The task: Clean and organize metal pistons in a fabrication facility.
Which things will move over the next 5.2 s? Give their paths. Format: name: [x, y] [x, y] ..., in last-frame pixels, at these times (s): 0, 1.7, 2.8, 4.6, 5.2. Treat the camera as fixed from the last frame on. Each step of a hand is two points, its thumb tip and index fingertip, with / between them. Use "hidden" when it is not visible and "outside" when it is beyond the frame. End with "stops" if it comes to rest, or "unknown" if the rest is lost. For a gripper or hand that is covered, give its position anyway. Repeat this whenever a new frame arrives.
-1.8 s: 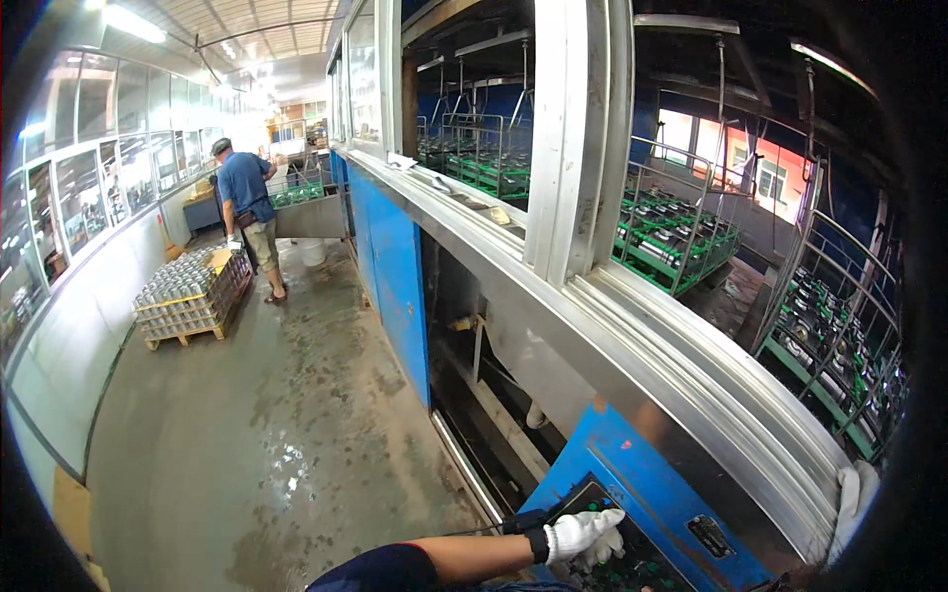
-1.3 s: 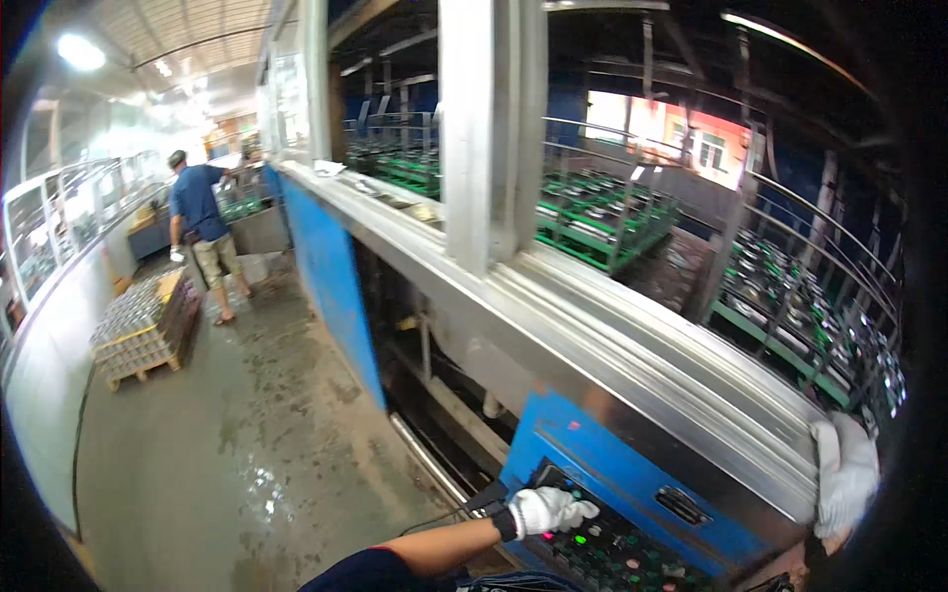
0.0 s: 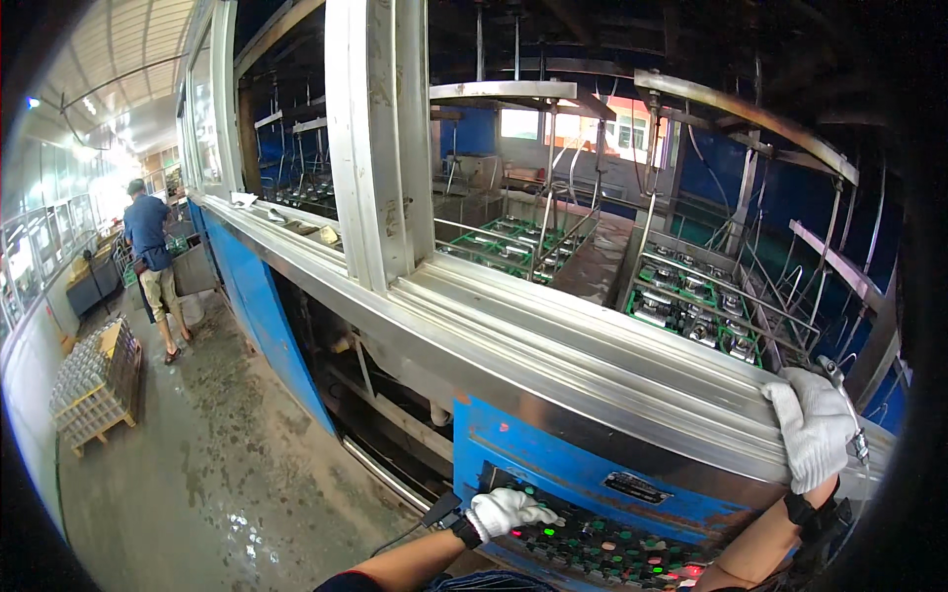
left hand: [541, 517]/[549, 518] [539, 514]/[546, 515] [538, 504]/[545, 512] [536, 501]/[545, 505] [535, 497]/[540, 501]
right hand: [777, 392]/[793, 377] [764, 379]/[782, 367] [784, 404]/[800, 383] [668, 564]/[670, 565] [665, 567]/[667, 572]

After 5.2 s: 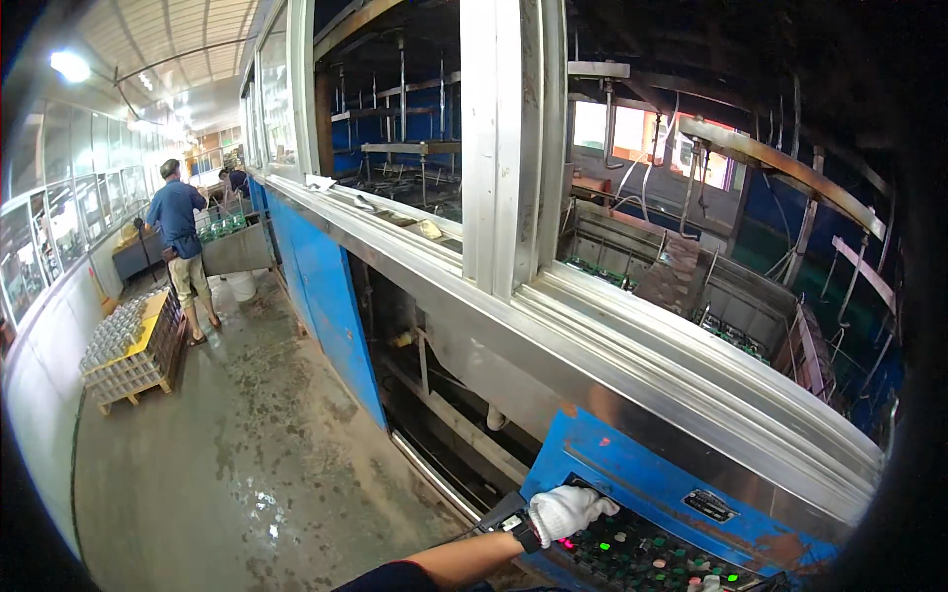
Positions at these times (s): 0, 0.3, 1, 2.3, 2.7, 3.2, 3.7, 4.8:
left hand: [606, 505]/[609, 510] [607, 504]/[610, 509] [606, 506]/[609, 510] [611, 518]/[597, 514] [614, 517]/[592, 516] [608, 517]/[585, 516] [615, 519]/[592, 516] [598, 555]/[571, 551]

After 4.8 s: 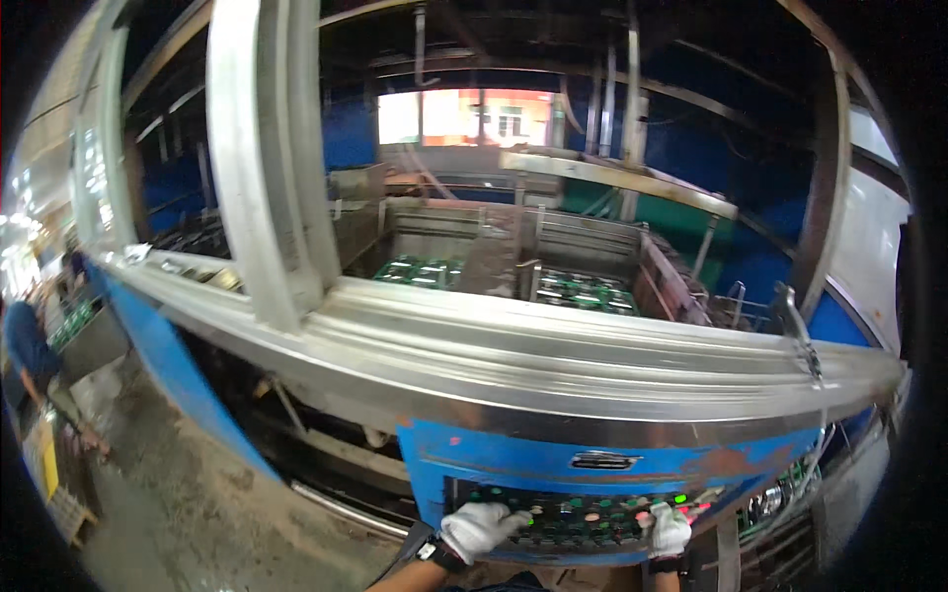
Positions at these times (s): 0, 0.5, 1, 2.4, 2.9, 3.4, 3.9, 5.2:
metal air blow gun with hose: [795, 323] [795, 323] [795, 323] hidden hidden [788, 578] [784, 552] [825, 476]
left hand: [529, 521]/[504, 527] [614, 576]/[614, 560] [614, 532]/[624, 512] [628, 476]/[639, 486] [636, 465]/[640, 473] [641, 473]/[636, 477] [635, 461]/[626, 474] [634, 440]/[628, 447]
right hand: [661, 507]/[657, 515] [646, 529]/[657, 509] [600, 508]/[608, 493] outside/[770, 591] outside [772, 583]/[776, 575] [784, 551]/[782, 549] [812, 488]/[819, 500]

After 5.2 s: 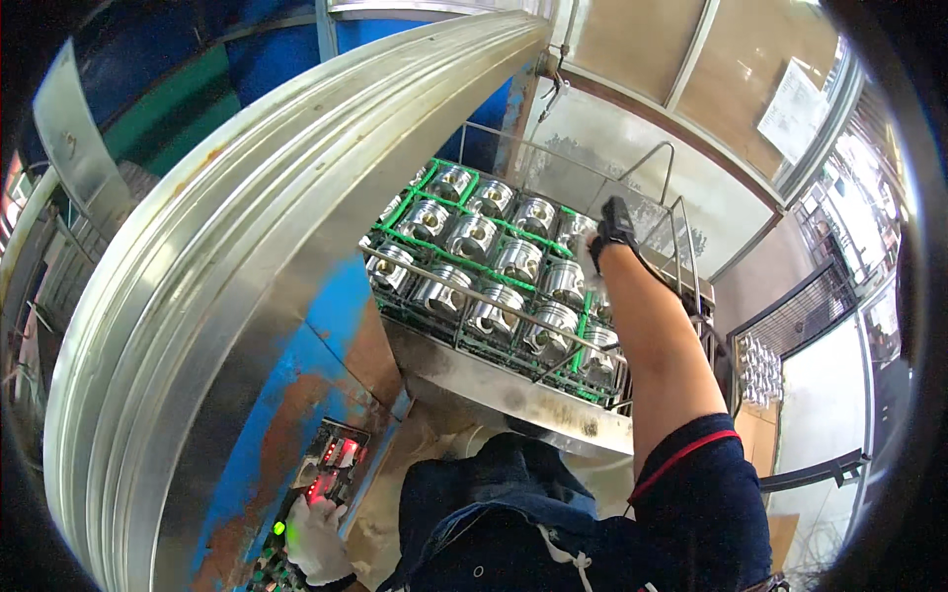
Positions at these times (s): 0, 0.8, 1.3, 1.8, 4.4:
metal air blow gun with hose: [579, 240] [545, 229] [489, 251] [418, 215] [651, 281]
left hand: [298, 504]/[304, 495] [265, 484]/[285, 489] [250, 478]/[266, 479] [247, 470]/[264, 472] [195, 359]/[205, 361]
right hand: [566, 251]/[593, 255] [553, 262]/[566, 259] [494, 262]/[502, 263] [409, 225]/[426, 231] [654, 242]/[663, 259]

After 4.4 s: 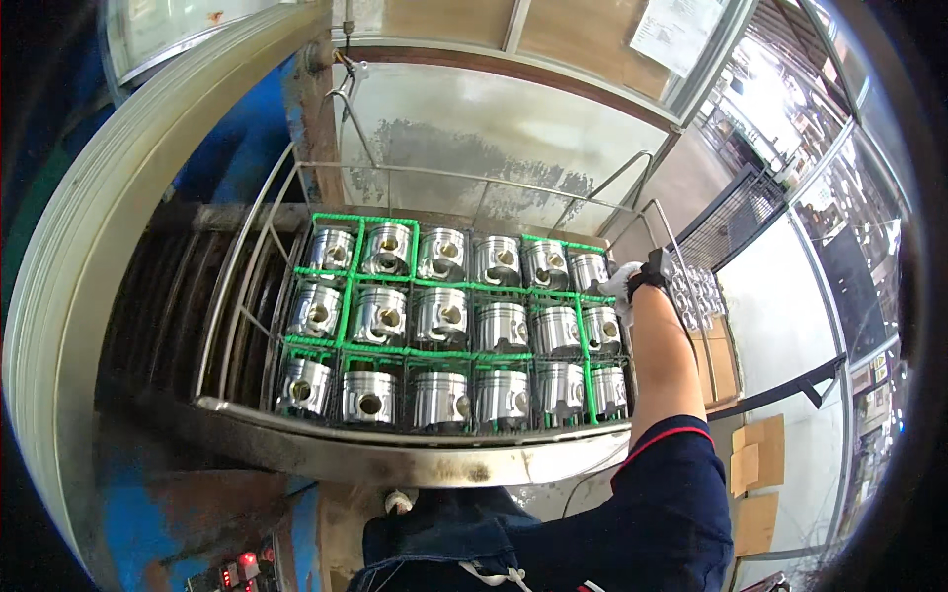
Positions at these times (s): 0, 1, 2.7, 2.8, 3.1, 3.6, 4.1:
metal air blow gun with hose: [609, 289] [514, 231] [426, 276] [429, 286] [637, 340] [468, 434] [613, 412]
wire basket of pistons with green dividers: [462, 324] [453, 310] [423, 325] [415, 326] [455, 335] [441, 342] [454, 332]
left hand: [210, 583]/[216, 575] [173, 373]/[185, 384] [214, 332]/[210, 369] [211, 336]/[207, 372] [228, 322]/[222, 347] [216, 330]/[212, 342] [205, 335]/[206, 334]
right hand: [604, 250]/[613, 261] [503, 225]/[521, 241] [408, 275]/[427, 292] [417, 285]/[436, 305] [617, 343]/[637, 333] [442, 461]/[448, 433] [597, 421]/[604, 414]

